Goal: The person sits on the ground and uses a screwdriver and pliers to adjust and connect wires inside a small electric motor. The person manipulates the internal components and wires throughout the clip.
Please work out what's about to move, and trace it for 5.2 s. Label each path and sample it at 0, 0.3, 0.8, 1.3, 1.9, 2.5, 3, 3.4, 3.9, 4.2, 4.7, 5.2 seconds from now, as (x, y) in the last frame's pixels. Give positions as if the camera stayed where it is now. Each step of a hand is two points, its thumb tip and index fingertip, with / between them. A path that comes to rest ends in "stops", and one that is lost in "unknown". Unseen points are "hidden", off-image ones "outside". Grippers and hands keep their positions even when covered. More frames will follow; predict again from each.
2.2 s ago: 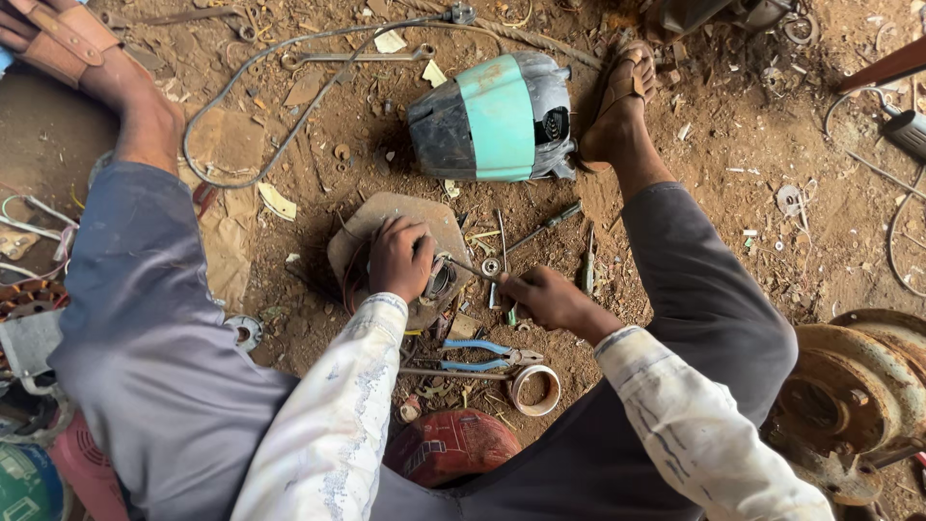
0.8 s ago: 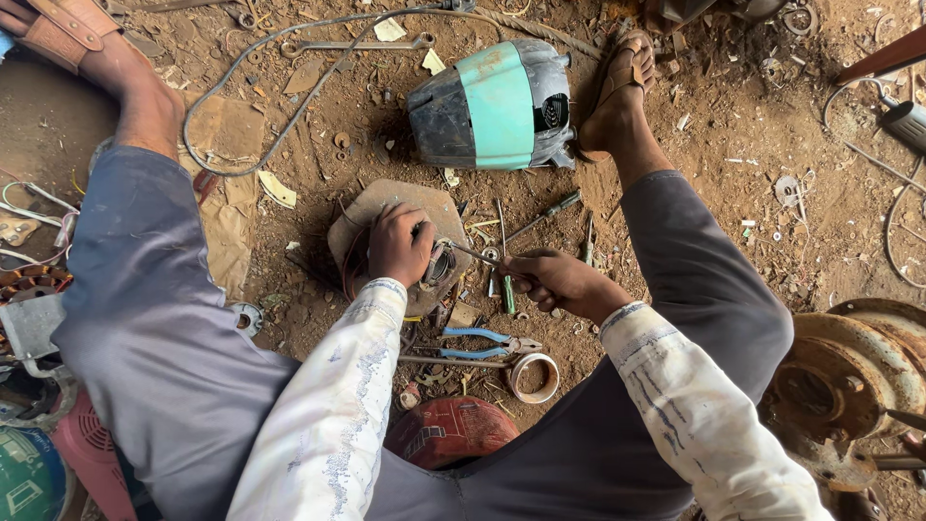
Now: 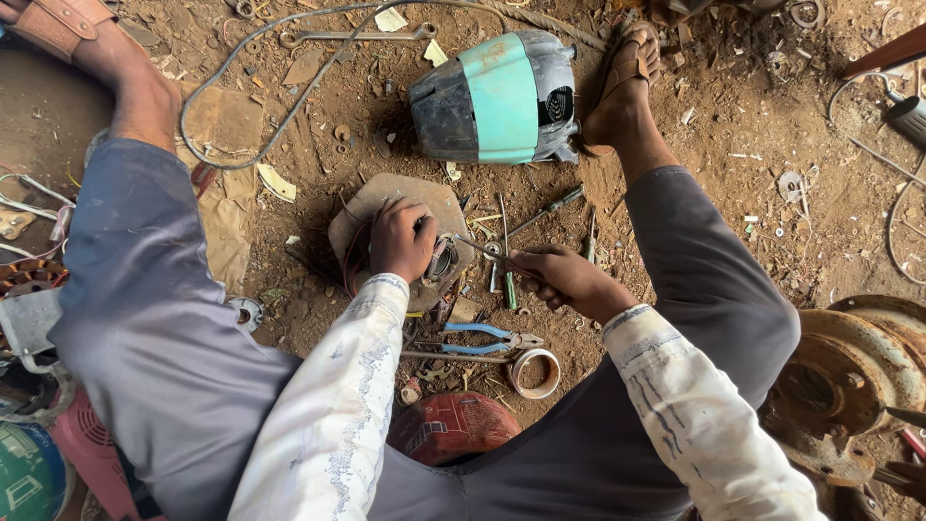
right hand: (516, 255)/(504, 273) (510, 259)/(508, 281) (508, 255)/(505, 280) (507, 258)/(503, 280) (498, 273)/(492, 254) (526, 255)/(512, 243) (506, 255)/(494, 262) (515, 265)/(511, 258) (505, 262)/(491, 296) (512, 256)/(507, 240) (511, 259)/(498, 292) (514, 262)/(514, 262)

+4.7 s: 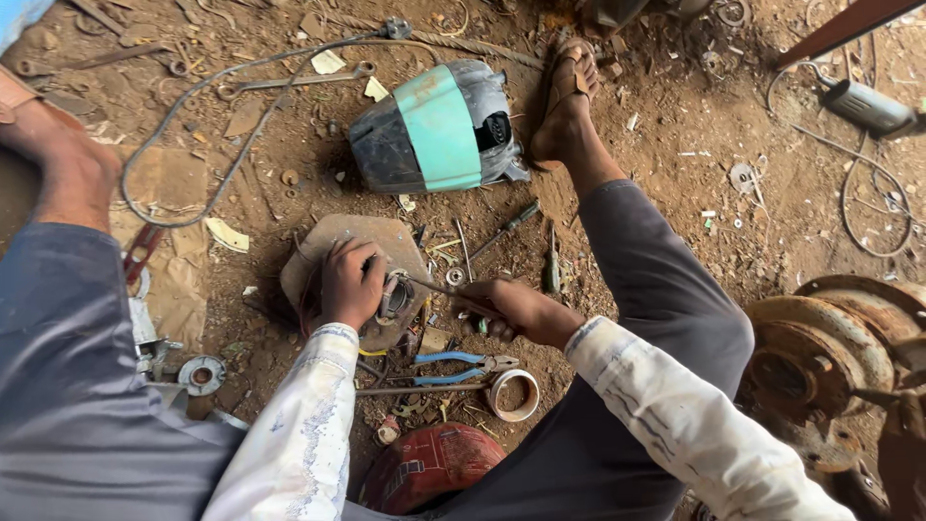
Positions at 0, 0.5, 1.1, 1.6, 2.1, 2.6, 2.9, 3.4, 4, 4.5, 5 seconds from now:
red-handled screwdriver: (460, 300) (461, 283) (455, 283) (461, 293) (464, 287) (468, 278) (469, 281) (463, 280) (465, 281) (464, 275) (459, 292)
left hand: (381, 254)/(381, 256) (384, 255)/(383, 251) (383, 253)/(381, 249) (381, 254)/(379, 253) (385, 254)/(385, 256) (384, 252)/(385, 255) (384, 252)/(386, 256) (384, 253)/(387, 259) (383, 253)/(385, 257) (382, 251)/(382, 248) (406, 288)/(403, 281)
right hand: (468, 286)/(459, 321) (472, 289)/(472, 288) (471, 295)/(469, 275) (463, 300)/(460, 307) (472, 292)/(468, 289) (470, 286)/(474, 283) (474, 284)/(480, 291) (466, 285)/(476, 299) (469, 286)/(476, 296) (473, 287)/(480, 282) (462, 294)/(454, 287)

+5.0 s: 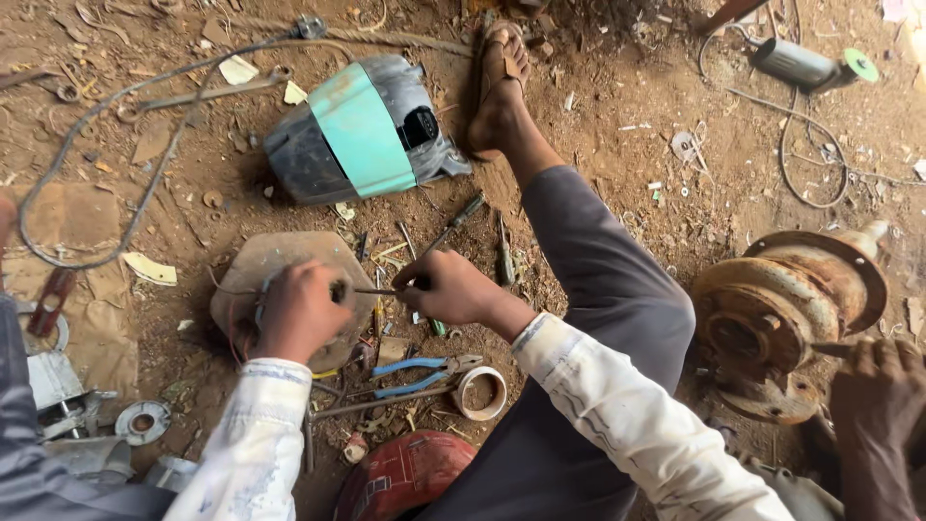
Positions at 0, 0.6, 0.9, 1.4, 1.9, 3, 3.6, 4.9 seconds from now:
red-handled screwdriver: (399, 292) (392, 285) (388, 287) (394, 288) (386, 277) (391, 282) (380, 282) (417, 285)
small electric motor with wires: (304, 307) (294, 298) (299, 296) (298, 297) (291, 288) (295, 294) (291, 298) (302, 297)
left hand: (346, 294)/(342, 286) (330, 292)/(340, 277) (329, 293)/(338, 278) (329, 296)/(337, 287) (333, 302)/(335, 268) (335, 297)/(337, 274) (329, 303)/(334, 278) (354, 290)/(353, 275)
right hand: (403, 294)/(394, 287) (391, 283)/(414, 305) (414, 291)/(413, 291) (392, 288)/(389, 322) (412, 295)/(397, 273) (399, 294)/(385, 283) (401, 299)/(396, 280) (416, 292)/(428, 287)

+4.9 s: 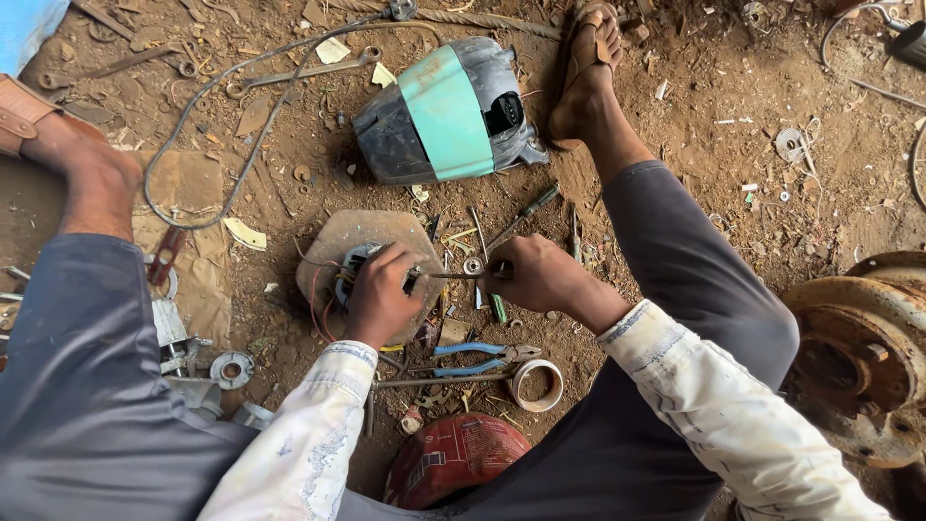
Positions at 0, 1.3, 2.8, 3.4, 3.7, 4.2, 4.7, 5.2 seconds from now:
red-handled screwdriver: (483, 276) (474, 273) (464, 269) (478, 276) (475, 269) (481, 271) (475, 275) (473, 279)
right hand: (481, 283)/(494, 279) (475, 277)/(482, 299) (473, 287)/(471, 280) (487, 268)/(482, 299) (488, 275)/(475, 258) (489, 263)/(481, 286) (489, 285)/(491, 276) (469, 281)/(467, 309)

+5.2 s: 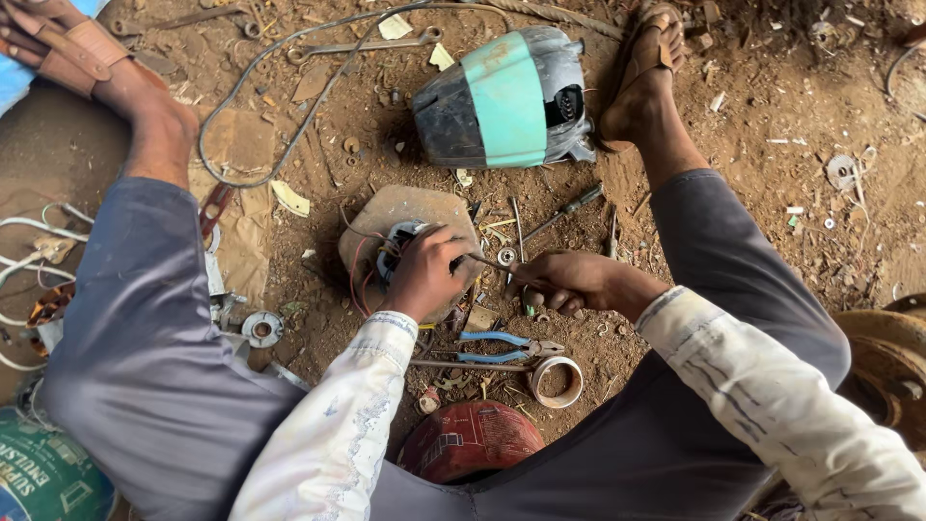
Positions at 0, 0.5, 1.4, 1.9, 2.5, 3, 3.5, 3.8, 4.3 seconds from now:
right hand: (512, 274)/(506, 301) (528, 272)/(519, 260) (525, 272)/(513, 276) (536, 286)/(527, 280) (519, 269)/(505, 311) (510, 277)/(515, 310) (521, 276)/(520, 281) (522, 272)/(530, 290) (518, 269)/(536, 300)

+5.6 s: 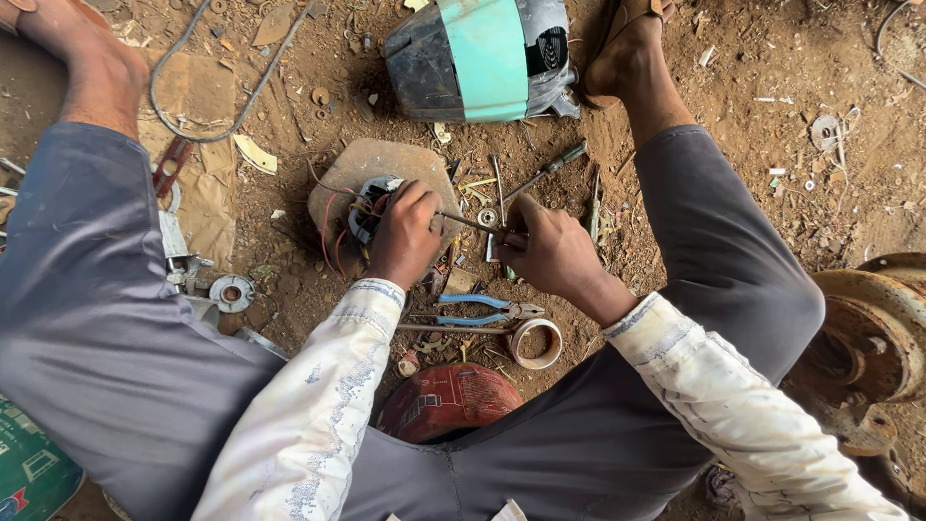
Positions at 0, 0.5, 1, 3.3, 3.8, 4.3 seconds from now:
red-handled screwdriver: (499, 232) (495, 227) (482, 222) (467, 201) hidden hidden
small electric motor with wires: (389, 214) (390, 212) (395, 212) hidden hidden (432, 212)
right hand: (492, 235)/(515, 225) (492, 229)/(509, 218) (479, 223)/(490, 233) (463, 217)/(459, 207) (492, 220)/(498, 223) (497, 220)/(504, 221)

